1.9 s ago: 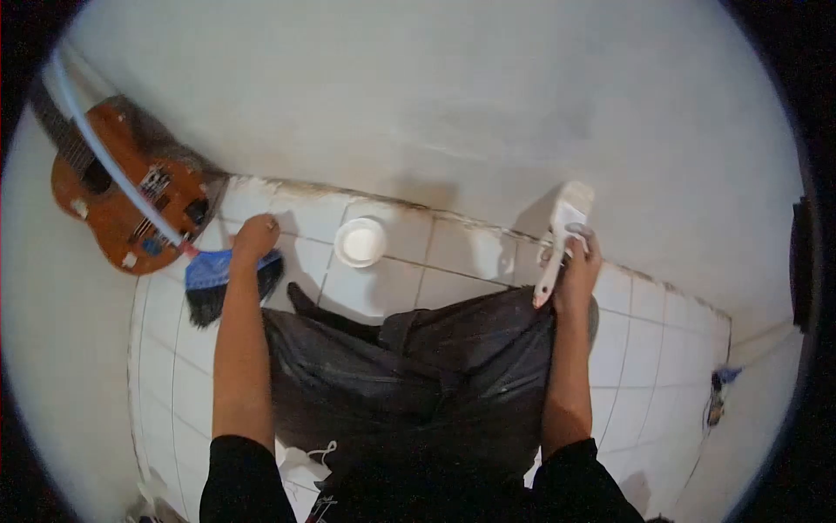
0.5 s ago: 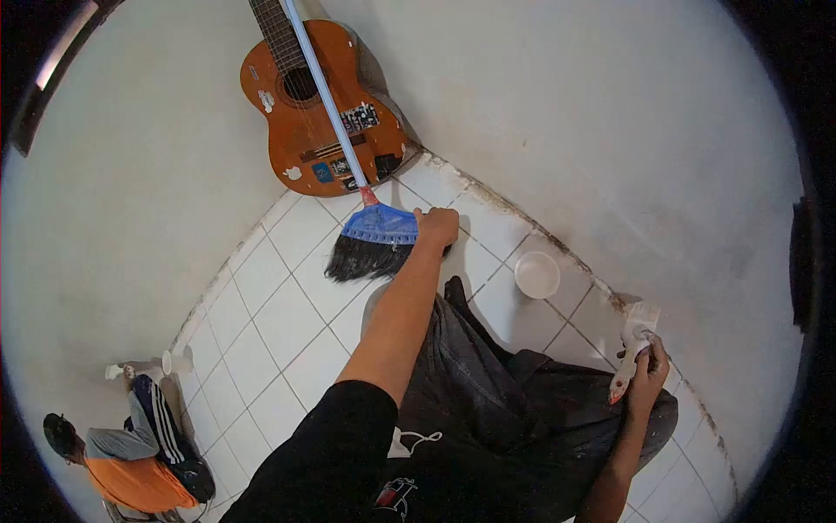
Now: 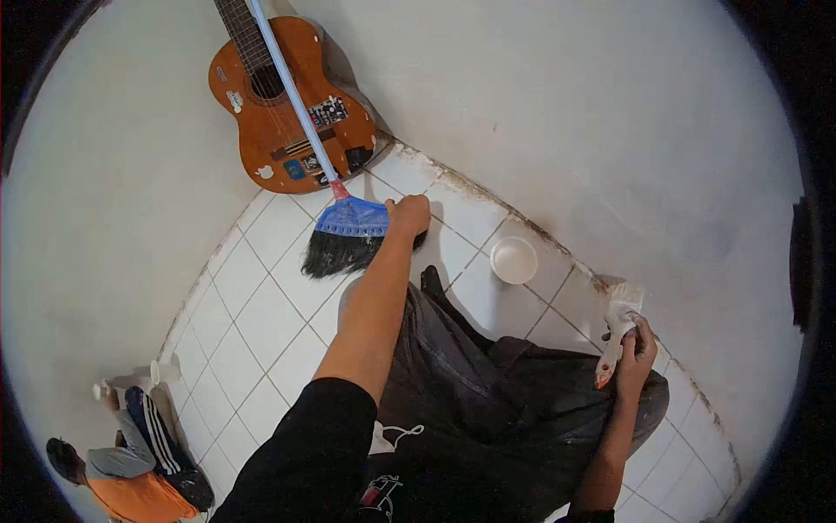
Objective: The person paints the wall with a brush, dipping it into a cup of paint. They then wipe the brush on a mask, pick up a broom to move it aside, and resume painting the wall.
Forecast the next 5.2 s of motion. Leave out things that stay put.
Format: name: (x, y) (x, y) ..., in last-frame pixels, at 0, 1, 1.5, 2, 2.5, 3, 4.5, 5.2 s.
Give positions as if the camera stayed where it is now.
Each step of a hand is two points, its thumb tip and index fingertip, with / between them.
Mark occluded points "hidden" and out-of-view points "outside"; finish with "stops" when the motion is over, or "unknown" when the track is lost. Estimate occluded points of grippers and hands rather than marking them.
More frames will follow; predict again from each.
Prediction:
white paint-covered paintbrush: (618, 327) (616, 329) (618, 329) (620, 331) (623, 322) (614, 325) (639, 377) hidden
white face mask: (381, 439) hidden hidden hidden hidden (294, 399) (382, 438) (413, 410)
left hand: (421, 219)/(421, 215) (428, 226)/(425, 217) (428, 223)/(429, 212) (445, 205)/(440, 196) (305, 398)/(304, 379) (288, 401)/(286, 392) (355, 469)/(359, 453) (482, 476)/(518, 475)
right hand: (629, 333)/(626, 318) (628, 332)/(627, 317) (629, 332)/(629, 314) (632, 332)/(633, 315) (632, 325)/(630, 310) (627, 328)/(630, 309) (643, 389)/(664, 359) unknown

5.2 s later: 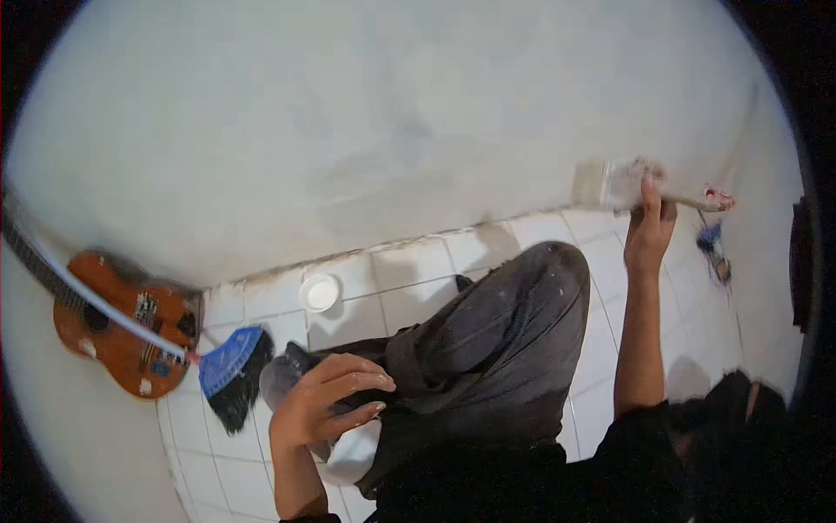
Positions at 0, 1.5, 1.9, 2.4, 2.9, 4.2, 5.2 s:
white paint-covered paintbrush: (643, 190) (312, 271) (331, 242) (325, 241) (318, 268) (429, 266) (360, 267)
left hand: (377, 410)/(386, 386) (245, 280)/(249, 277) (249, 281)/(251, 276) (259, 284)/(264, 281) (257, 280)/(262, 278) (265, 284)/(272, 281) (273, 285)/(276, 282)
right hand: (644, 172)/(636, 158) (305, 273)/(310, 265) (328, 226)/(330, 235) (319, 238)/(333, 244) (310, 273)/(318, 264) (440, 269)/(426, 254) (359, 262)/(364, 251)

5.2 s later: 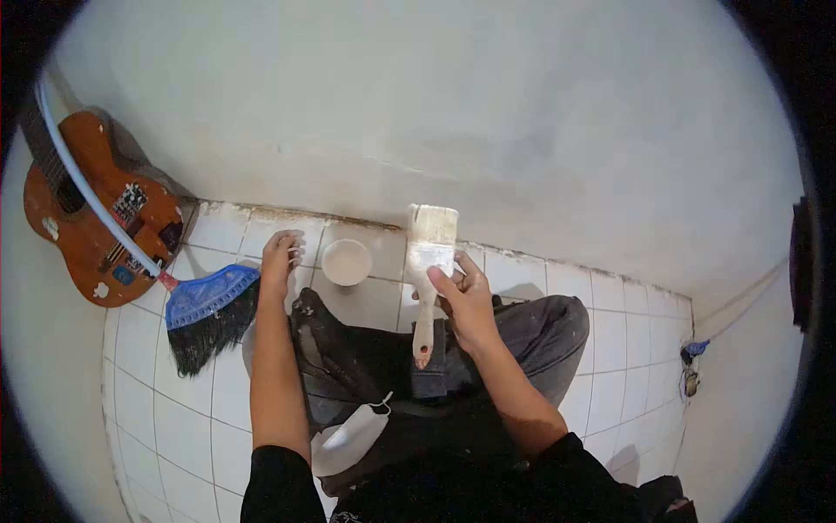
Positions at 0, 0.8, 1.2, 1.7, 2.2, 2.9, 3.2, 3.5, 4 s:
white paint-covered paintbrush: (427, 272) (358, 179) (360, 194) (357, 172) (361, 213) (360, 206) (368, 218) (365, 193) (365, 208)
right hand: (433, 268)/(435, 253) (354, 167)/(363, 166) (357, 180)/(364, 182) (354, 162)/(362, 162) (359, 197)/(362, 203) (358, 189)/(362, 195) (364, 199)/(366, 210) (362, 173)/(369, 175) (364, 192)/(368, 195)

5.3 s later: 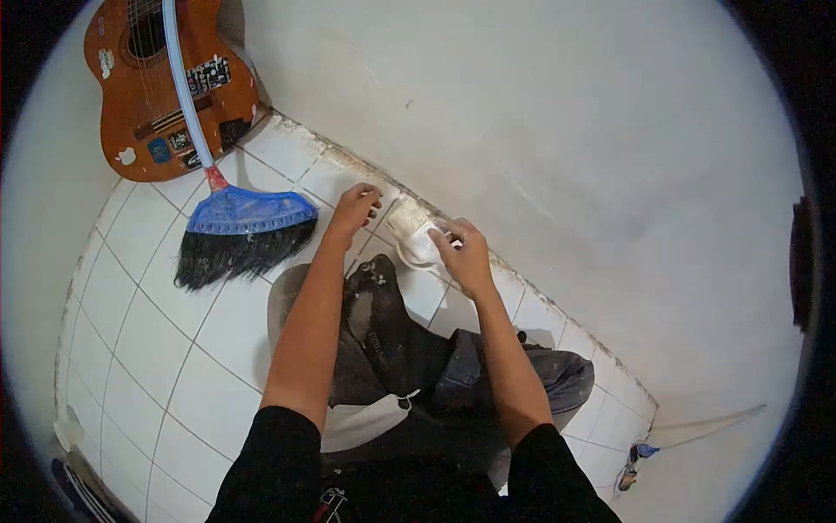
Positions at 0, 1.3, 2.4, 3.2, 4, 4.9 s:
white paint-covered paintbrush: (423, 241) (437, 252) stops
white face mask: hidden (365, 431) (414, 386) (425, 386) (570, 515) hidden
left hand: (378, 195)/(381, 195) (337, 436)/(344, 413) (425, 429)/(426, 413) (431, 400)/(419, 404) outside outside
right hand: (435, 233)/(439, 224) (411, 427)/(407, 413) (450, 407)/(450, 396) (469, 410)/(469, 402) (653, 471)/(662, 450) outside

